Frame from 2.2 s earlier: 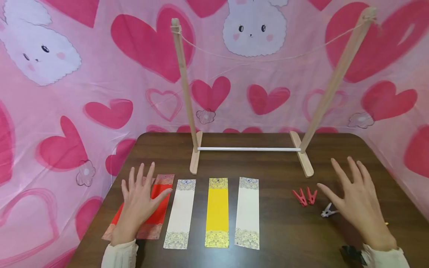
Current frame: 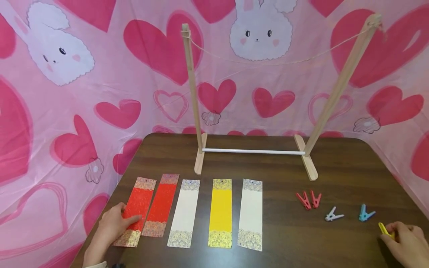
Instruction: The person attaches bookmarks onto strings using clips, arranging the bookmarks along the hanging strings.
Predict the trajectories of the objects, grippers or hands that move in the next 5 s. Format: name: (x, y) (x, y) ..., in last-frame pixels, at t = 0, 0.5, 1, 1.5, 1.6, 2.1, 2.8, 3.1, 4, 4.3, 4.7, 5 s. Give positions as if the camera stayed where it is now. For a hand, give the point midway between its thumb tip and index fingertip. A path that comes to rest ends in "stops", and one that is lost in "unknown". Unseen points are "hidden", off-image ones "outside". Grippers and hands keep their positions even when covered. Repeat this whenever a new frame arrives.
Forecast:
red bookmark: (136, 211) (135, 205) (138, 191) (143, 176) (144, 176) (150, 164) (161, 146) (163, 143) (171, 113) (174, 101) (180, 88) (183, 84)
yellow clip: (385, 231) (383, 218) (387, 212) (382, 200) (381, 199) (368, 182) (355, 166) (344, 153) (290, 100) (275, 80) (247, 54) (228, 36)
left hand: (131, 217) (126, 207) (129, 195) (137, 180) (137, 179) (143, 169) (154, 152) (157, 148) (167, 123) (171, 110) (176, 99) (181, 95)
right hand: (392, 234) (388, 215) (388, 203) (386, 190) (386, 189) (373, 180) (355, 164) (343, 151) (297, 102) (282, 80) (254, 49) (234, 28)

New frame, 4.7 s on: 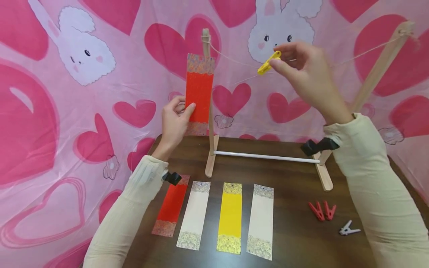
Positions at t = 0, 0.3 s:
yellow clip: (269, 63) (249, 43)
right hand: (274, 56) (255, 35)

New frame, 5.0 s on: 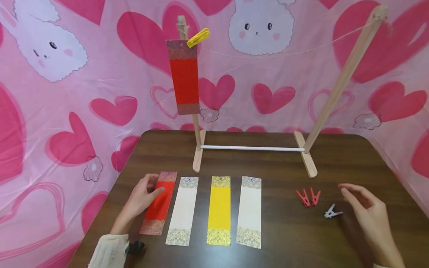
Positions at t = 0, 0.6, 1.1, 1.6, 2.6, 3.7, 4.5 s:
red bookmark: (160, 203) (162, 204) (163, 204) (164, 204) (163, 197) (182, 189) (185, 179)
gray clip: (332, 213) (332, 213) (332, 212) (332, 213) (330, 211) (336, 199) (340, 192)
left hand: (158, 185) (163, 185) (161, 194) (161, 198) (160, 186) (174, 182) (178, 173)
right hand: (345, 189) (338, 199) (330, 206) (330, 210) (334, 211) (342, 198) (348, 186)

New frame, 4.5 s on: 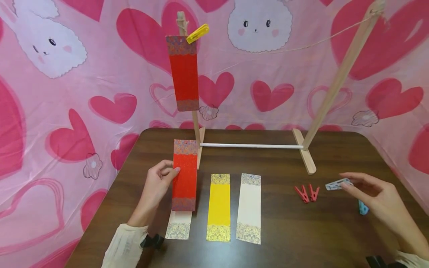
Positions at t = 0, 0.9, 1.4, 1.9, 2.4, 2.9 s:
red bookmark: (184, 176) (187, 156) (195, 140) (200, 120) (203, 105) (208, 98)
gray clip: (339, 185) (316, 154) (304, 134) (289, 110) (272, 87) (239, 48)
left hand: (177, 170) (181, 150) (188, 134) (193, 114) (195, 98) (200, 91)
right hand: (346, 181) (321, 154) (309, 136) (296, 116) (280, 88) (246, 42)

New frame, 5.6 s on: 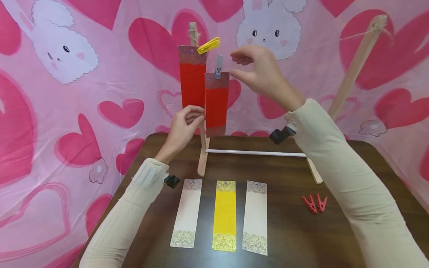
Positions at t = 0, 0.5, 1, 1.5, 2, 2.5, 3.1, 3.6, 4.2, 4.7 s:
left hand: (204, 113) (190, 132) (188, 146) (186, 158) (186, 169) (183, 178) (185, 181) (186, 183) (185, 187) (188, 191)
right hand: (230, 62) (259, 90) (272, 112) (284, 132) (295, 156) (314, 173) (327, 184) (335, 190) (327, 199) (324, 200)

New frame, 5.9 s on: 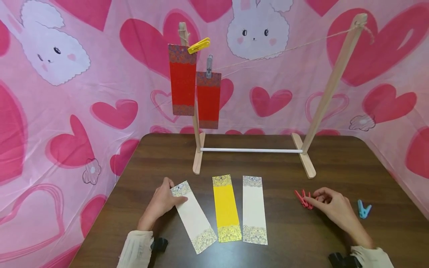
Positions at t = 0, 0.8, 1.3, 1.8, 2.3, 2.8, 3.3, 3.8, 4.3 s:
white bookmark: (193, 216) (188, 204) (193, 202) (201, 199) (206, 191) (210, 180) (214, 171) (217, 155) (231, 137)
red clip: (309, 200) (319, 196) (323, 191) (320, 181) (321, 174) (315, 164) (308, 150) (305, 130) (291, 97)
left hand: (179, 195) (178, 181) (182, 179) (192, 174) (197, 166) (203, 154) (208, 146) (212, 131) (224, 112)
right hand: (313, 200) (320, 190) (326, 187) (325, 184) (326, 174) (320, 166) (315, 151) (307, 128) (291, 100)

